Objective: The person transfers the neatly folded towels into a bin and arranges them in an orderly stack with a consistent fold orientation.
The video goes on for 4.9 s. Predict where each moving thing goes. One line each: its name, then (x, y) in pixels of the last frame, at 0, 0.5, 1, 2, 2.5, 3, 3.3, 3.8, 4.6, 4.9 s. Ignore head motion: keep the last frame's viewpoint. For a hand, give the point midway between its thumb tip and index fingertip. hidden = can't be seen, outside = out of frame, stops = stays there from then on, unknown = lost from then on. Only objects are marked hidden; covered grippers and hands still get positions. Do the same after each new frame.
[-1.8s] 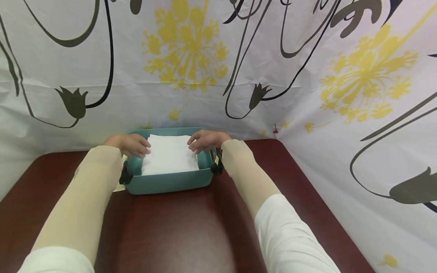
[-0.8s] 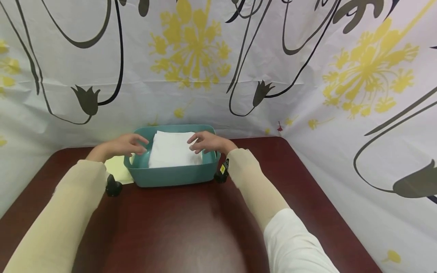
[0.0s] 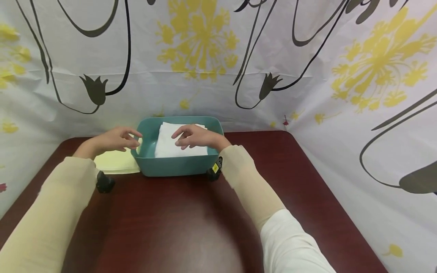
left hand: (145, 141) (132, 143) (127, 146) (109, 154) (100, 155) (97, 159) (94, 160) stops
right hand: (178, 141) (164, 144) (162, 146) (124, 162) (109, 164) (104, 158) (102, 155) (104, 154) (119, 147) (120, 147)

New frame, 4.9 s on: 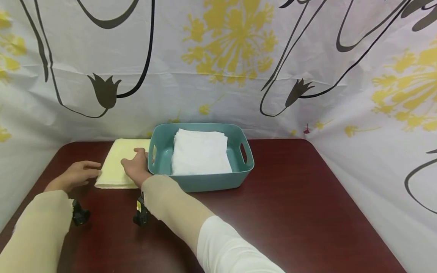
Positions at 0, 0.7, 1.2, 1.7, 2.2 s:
right hand: (132, 155) (134, 158) (135, 159) (134, 165) (137, 165)

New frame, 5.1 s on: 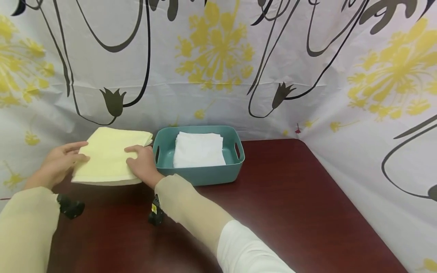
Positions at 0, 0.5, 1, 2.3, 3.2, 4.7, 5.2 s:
folded yellow towel: (111, 155) (121, 152) (136, 147) (182, 140) (196, 143) (197, 144) (198, 147)
right hand: (131, 154) (142, 150) (157, 145) (199, 136) (214, 136) (213, 139) (215, 144)

